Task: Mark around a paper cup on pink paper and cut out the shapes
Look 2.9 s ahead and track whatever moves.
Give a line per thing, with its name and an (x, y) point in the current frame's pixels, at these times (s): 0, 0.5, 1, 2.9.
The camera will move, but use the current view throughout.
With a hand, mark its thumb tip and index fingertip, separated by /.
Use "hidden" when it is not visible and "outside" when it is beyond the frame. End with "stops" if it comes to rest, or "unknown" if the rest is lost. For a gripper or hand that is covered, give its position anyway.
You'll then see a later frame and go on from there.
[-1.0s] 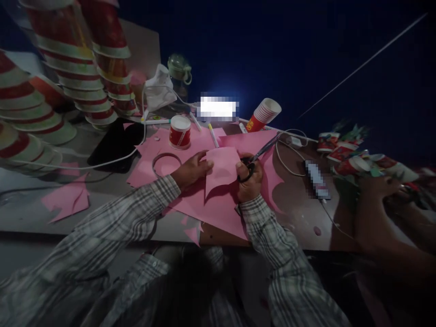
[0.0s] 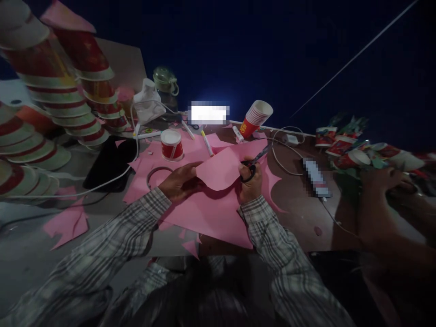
black-handled scissors: (253, 163) (238, 167) hidden (208, 177)
small pink paper piece: (219, 170) (210, 173) (202, 161) (199, 162)
pink paper sheet with jagged cut edges: (259, 160) (249, 165) (235, 161) hidden
left hand: (202, 172)/(205, 165) (213, 176)/(207, 183) (186, 156)/(197, 164) (197, 168)/(199, 175)
right hand: (239, 164)/(244, 159) (224, 171)/(227, 164) unknown

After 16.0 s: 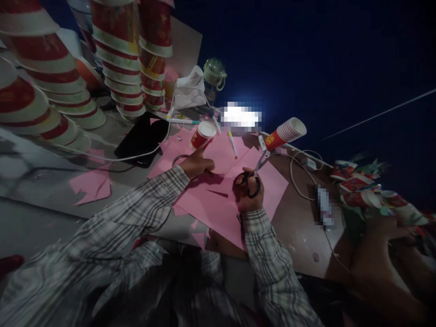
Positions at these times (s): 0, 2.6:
black-handled scissors: (254, 173) (235, 177)
left hand: (213, 167)/(209, 161) (227, 166)/(218, 164)
right hand: (250, 176)/(243, 170) (224, 181)/(226, 179)

